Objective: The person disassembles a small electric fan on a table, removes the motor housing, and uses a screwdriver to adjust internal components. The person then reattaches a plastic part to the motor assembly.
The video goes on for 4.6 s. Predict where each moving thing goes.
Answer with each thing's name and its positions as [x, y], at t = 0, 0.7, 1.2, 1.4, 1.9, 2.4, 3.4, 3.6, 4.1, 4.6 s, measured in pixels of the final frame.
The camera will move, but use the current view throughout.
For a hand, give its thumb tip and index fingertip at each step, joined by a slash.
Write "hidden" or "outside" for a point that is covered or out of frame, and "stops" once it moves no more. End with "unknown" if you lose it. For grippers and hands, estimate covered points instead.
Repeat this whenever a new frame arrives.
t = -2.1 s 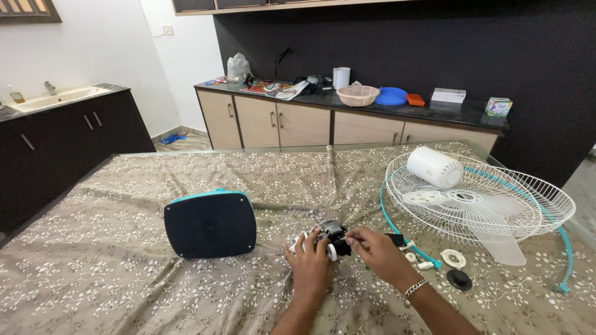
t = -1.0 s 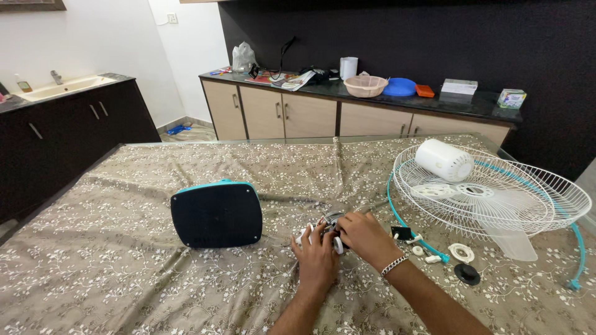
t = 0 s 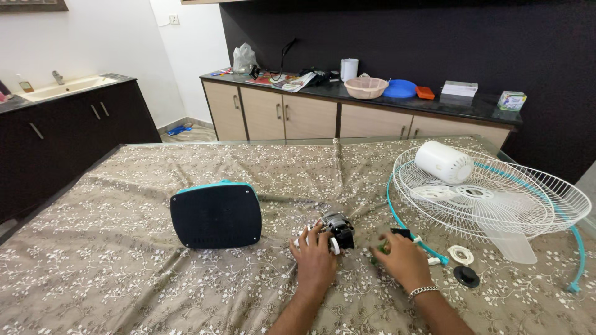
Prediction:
green-handled screwdriver: [382, 248] [377, 238] [365, 231] [354, 239] [347, 237] [352, 242] [349, 243] [348, 240] hidden hidden
right hand: [371, 248]/[381, 237] [379, 235]/[376, 238] [362, 234]/[361, 227] [352, 244]/[355, 234] [346, 243]/[352, 234] [348, 248]/[358, 239] [347, 248]/[343, 230] [344, 245]/[344, 229] [345, 245]/[343, 231] [342, 244]/[334, 234]

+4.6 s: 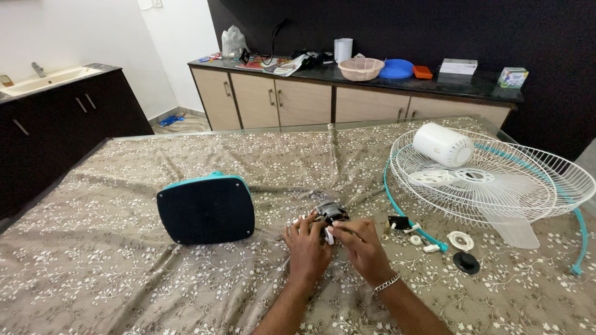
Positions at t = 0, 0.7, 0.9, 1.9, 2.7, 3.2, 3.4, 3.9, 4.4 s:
green-handled screwdriver: hidden hidden hidden hidden [321, 224] [351, 228] [345, 227] stops
left hand: [325, 246]/[323, 224] [323, 247]/[322, 224] [323, 245]/[322, 223] [315, 236]/[316, 217] stops
right hand: [339, 237]/[330, 227] [340, 240]/[330, 230] [342, 240]/[337, 224] [332, 229]/[326, 215] [334, 243]/[322, 235] [345, 232]/[348, 226] [343, 234]/[348, 227] [343, 233]/[348, 225] [341, 234]/[343, 227]

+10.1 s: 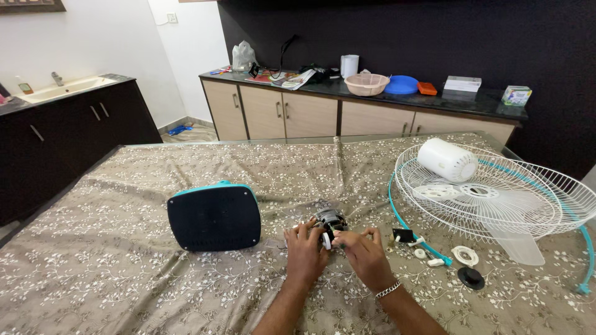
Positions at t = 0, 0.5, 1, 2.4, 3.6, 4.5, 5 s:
green-handled screwdriver: hidden [337, 232] [331, 235] hidden [370, 238] stops
small black plastic gearbox cover: [403, 235] [403, 235] [403, 235] [403, 235] [388, 223] [358, 241] [354, 246]
left hand: [325, 251]/[322, 230] [324, 250]/[322, 229] [326, 249]/[320, 229] [326, 246]/[318, 226] [326, 247]/[320, 228] [324, 245]/[315, 228] [314, 237]/[307, 218]
right hand: [342, 246]/[340, 239] [339, 253]/[334, 236] [339, 248]/[339, 243] [363, 238]/[369, 236] [385, 222]/[390, 222] [357, 241]/[356, 242] [353, 246]/[346, 240]

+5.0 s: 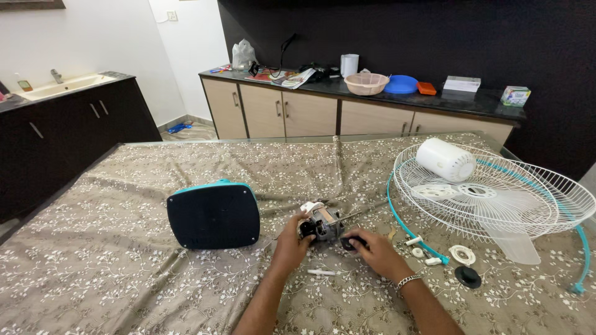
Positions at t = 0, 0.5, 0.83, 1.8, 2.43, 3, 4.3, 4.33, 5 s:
white plastic shaft: [322, 273] [327, 274] [334, 250] [370, 229] [371, 228] [372, 229] [369, 242] [369, 244] [367, 251]
small white plastic gear: [417, 252] [417, 252] [417, 252] [417, 252] [417, 252] [417, 252] [371, 249] stops
short white plastic peg: [413, 241] [413, 241] [413, 241] [407, 228] [395, 220] [397, 227] stops
left hand: [312, 234]/[305, 215] [327, 284]/[329, 274] [337, 260]/[338, 255] [365, 243]/[364, 238] [361, 243]/[361, 238] [355, 241]/[358, 234] [354, 249]/[349, 244] [355, 249]/[349, 244] [357, 255]/[353, 248]
right hand: [351, 244]/[344, 237] [352, 242]/[352, 235] [365, 233]/[368, 228] [411, 231]/[409, 228] [394, 221]/[397, 222] [419, 231]/[412, 229] [374, 261]/[374, 244] stops

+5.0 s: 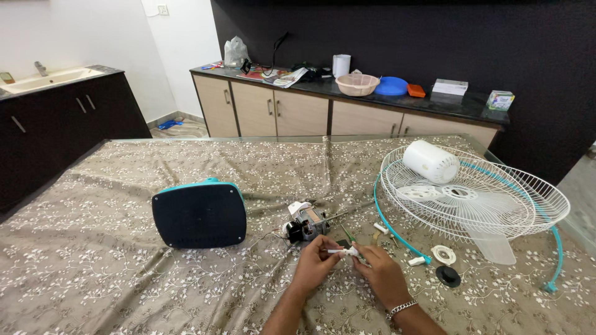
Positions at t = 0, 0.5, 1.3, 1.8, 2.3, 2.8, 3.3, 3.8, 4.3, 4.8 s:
white plastic shaft: [340, 251] [339, 251] [342, 251] [346, 252] [349, 246] [347, 246] [344, 254] [339, 253] [325, 246] [303, 241]
small white plastic gear: [352, 252] [350, 252] [355, 249] [350, 251] [345, 250] [345, 250] [346, 254] [341, 254] [327, 248] [304, 241]
left hand: [339, 255]/[335, 248] [339, 254]/[335, 249] [341, 258]/[334, 233] [342, 259]/[334, 237] [338, 257]/[331, 234] [342, 258]/[342, 243] [337, 250]/[341, 248] [290, 228]/[280, 217] [301, 243]/[292, 228] [301, 248]/[293, 228]
right hand: [353, 264]/[353, 244] [352, 265]/[351, 246] [355, 259]/[354, 240] [355, 260]/[349, 243] [351, 261]/[346, 245] [354, 262]/[346, 243] [355, 259]/[350, 249] [347, 262]/[348, 255] [331, 256]/[333, 251] [306, 247]/[311, 243]

